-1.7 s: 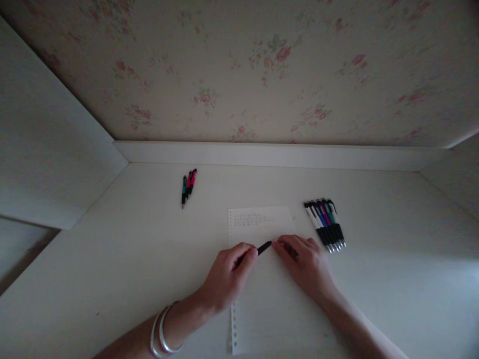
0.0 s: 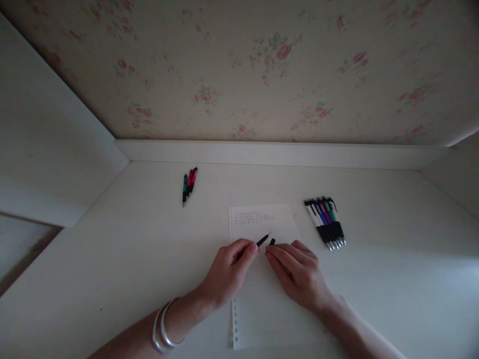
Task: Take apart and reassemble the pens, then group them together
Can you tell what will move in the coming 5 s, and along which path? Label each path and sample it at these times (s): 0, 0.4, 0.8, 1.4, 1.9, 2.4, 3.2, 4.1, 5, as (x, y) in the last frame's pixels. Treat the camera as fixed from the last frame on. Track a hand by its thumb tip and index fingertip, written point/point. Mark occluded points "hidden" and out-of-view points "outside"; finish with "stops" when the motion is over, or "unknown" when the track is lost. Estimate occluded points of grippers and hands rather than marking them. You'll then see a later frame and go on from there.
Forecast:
pink pen upper barrel with clicker: (239, 256) (239, 257) (255, 266) (251, 267) (248, 268) hidden hidden hidden hidden
black lower pen barrel: (262, 240) (261, 242) (274, 252) (279, 262) (275, 255) stops
left hand: (258, 245)/(256, 260) (257, 247)/(259, 260) (271, 268)/(268, 262) (267, 271)/(264, 299) (268, 262)/(264, 273) (263, 257)/(260, 283) stops
right hand: (273, 257)/(263, 252) (271, 253)/(264, 253) (269, 249)/(277, 270) (271, 256)/(272, 282) (271, 254)/(271, 260) (271, 256)/(271, 255) (271, 258)/(272, 238) (270, 256)/(269, 233) (272, 252)/(271, 231)

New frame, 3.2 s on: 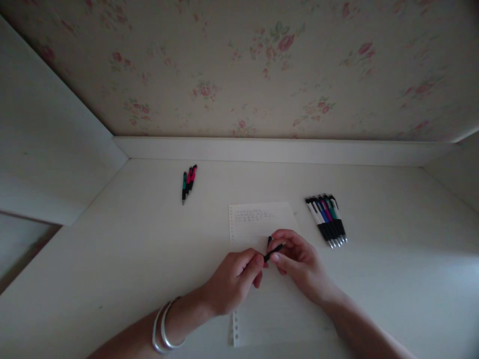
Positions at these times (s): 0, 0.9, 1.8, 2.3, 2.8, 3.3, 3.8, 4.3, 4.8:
right hand: (272, 256)/(272, 236) (270, 254)/(270, 231) (273, 250)/(272, 229) (272, 253)/(272, 235) (272, 254)/(273, 231) (273, 252)/(273, 230) (273, 252)/(273, 230) (276, 253)/(271, 227) (278, 247)/(276, 229)

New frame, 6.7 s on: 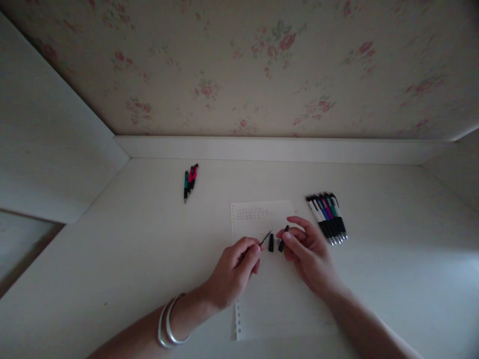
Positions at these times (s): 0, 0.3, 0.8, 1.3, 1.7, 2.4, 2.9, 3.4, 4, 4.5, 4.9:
pink pen upper barrel with clicker: hidden hidden hidden hidden hidden hidden hidden hidden hidden (235, 246) (242, 258)
black lower pen barrel: (284, 238) (275, 241) (266, 244) stops
thin ink refill: (261, 243) (254, 238) (250, 237) (250, 238) (238, 230) (241, 230) (242, 230) (244, 231) (280, 212) (252, 235) (258, 241)
left hand: (259, 247)/(262, 258) (254, 239)/(259, 250) (253, 239)/(258, 250) (253, 238)/(255, 250) (243, 230)/(245, 243) (244, 231)/(249, 243) (245, 231)/(250, 240) (246, 232)/(252, 240) (245, 231)/(250, 240) (236, 224)/(242, 233) (240, 228)/(242, 235)
right hand: (284, 233)/(287, 219) (266, 239)/(266, 233) (269, 234)/(267, 237) (270, 234)/(258, 219) (255, 237)/(247, 234) (264, 250)/(249, 255) (268, 253)/(254, 252) (261, 244)/(253, 239) (287, 207)/(277, 205) (250, 238)/(252, 243) (251, 266)/(236, 256)

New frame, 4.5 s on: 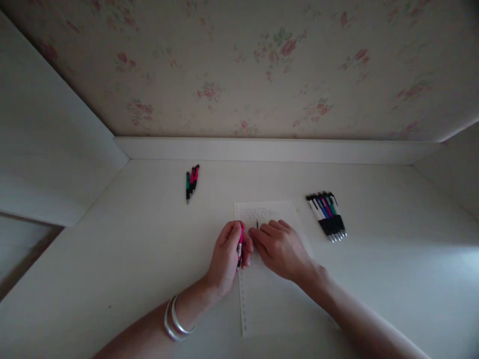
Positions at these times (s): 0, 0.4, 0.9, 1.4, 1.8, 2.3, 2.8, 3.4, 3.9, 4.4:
pink pen upper barrel with clicker: (240, 244) (247, 256) (249, 265) (265, 242) (271, 237) (254, 242) (257, 246) stops
thin ink refill: (258, 233) (268, 237) stops
left hand: (241, 223)/(246, 232) (245, 227)/(246, 233) (255, 233)/(255, 244) (256, 230)/(259, 244) (253, 228)/(255, 236) (249, 234)/(255, 230) (251, 242)/(254, 242) (240, 234)/(237, 240) stops
right hand: (254, 237)/(256, 241) (257, 264)/(242, 254) (256, 273)/(248, 268) (267, 247)/(261, 240) (276, 244)/(271, 234) (260, 248)/(253, 248) (291, 234)/(281, 232) (295, 231)/(288, 233) stops

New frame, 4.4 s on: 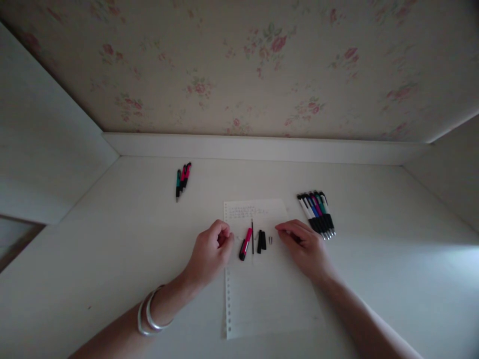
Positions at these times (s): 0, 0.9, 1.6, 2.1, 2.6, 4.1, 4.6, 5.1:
thin ink refill: (253, 239) (253, 239) (253, 240) (254, 241) hidden (274, 230) (273, 229) (270, 230)
left hand: (230, 234)/(226, 241) (236, 242)/(243, 237) (238, 235)/(242, 234) (239, 234)/(245, 235) (239, 235)/(243, 234) (243, 242)/(247, 236) stops
right hand: (282, 230)/(275, 232) (273, 229)/(278, 237) (253, 219)/(257, 227) (251, 218)/(257, 221) (246, 223)/(251, 225) (277, 228)/(279, 228) (277, 227)/(279, 227) (274, 228)/(274, 228)

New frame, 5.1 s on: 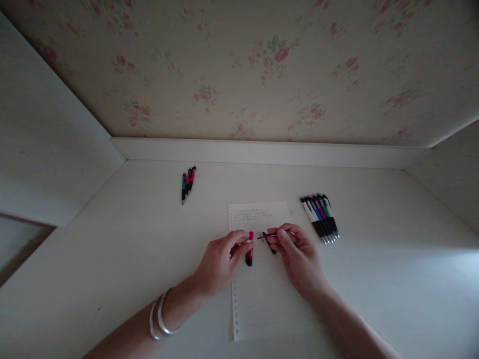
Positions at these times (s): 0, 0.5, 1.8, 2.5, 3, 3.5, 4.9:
pink pen upper barrel with clicker: (250, 249) (250, 249) (247, 237) (247, 237) stops
right hand: (279, 231)/(279, 231) (278, 231)/(279, 232) (293, 220)/(294, 220) (291, 221)/(293, 222) (292, 222)/(293, 223) (280, 231)/(279, 232) (279, 233)/(275, 236)

